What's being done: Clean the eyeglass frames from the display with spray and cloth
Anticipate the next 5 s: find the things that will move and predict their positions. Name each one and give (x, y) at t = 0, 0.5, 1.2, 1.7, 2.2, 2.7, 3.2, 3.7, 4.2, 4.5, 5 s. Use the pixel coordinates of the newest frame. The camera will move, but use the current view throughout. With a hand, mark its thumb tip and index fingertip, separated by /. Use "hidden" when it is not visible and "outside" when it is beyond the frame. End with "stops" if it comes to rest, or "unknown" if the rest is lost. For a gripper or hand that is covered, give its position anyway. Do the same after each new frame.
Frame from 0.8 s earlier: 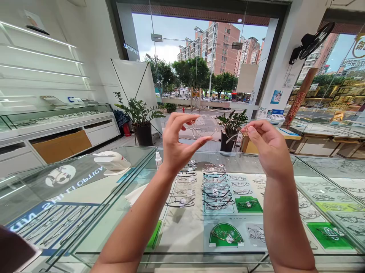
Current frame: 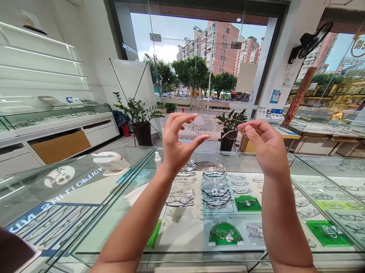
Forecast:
thin-rimmed eyeglasses: (217, 128) (216, 128) (218, 127) (218, 127) (219, 125) (218, 125) (216, 133) (217, 136) (213, 131) (216, 144) (197, 175)
left hand: (211, 138)/(198, 117) (210, 137)/(198, 116) (212, 137)/(202, 118) (212, 138)/(203, 118) (212, 137)/(201, 117) (210, 135)/(200, 116) (217, 143)/(211, 124) (217, 147)/(212, 128) (209, 139)/(201, 121) (216, 154)/(214, 131) (200, 183)/(200, 182)
right hand: (246, 127)/(242, 127) (247, 127)/(244, 127) (250, 127)/(246, 125) (249, 129)/(246, 125) (248, 127)/(245, 122) (251, 126)/(243, 122) (231, 134)/(226, 133) (227, 138)/(225, 141) (229, 135)/(227, 125) (227, 145)/(224, 147) (205, 182)/(201, 182)

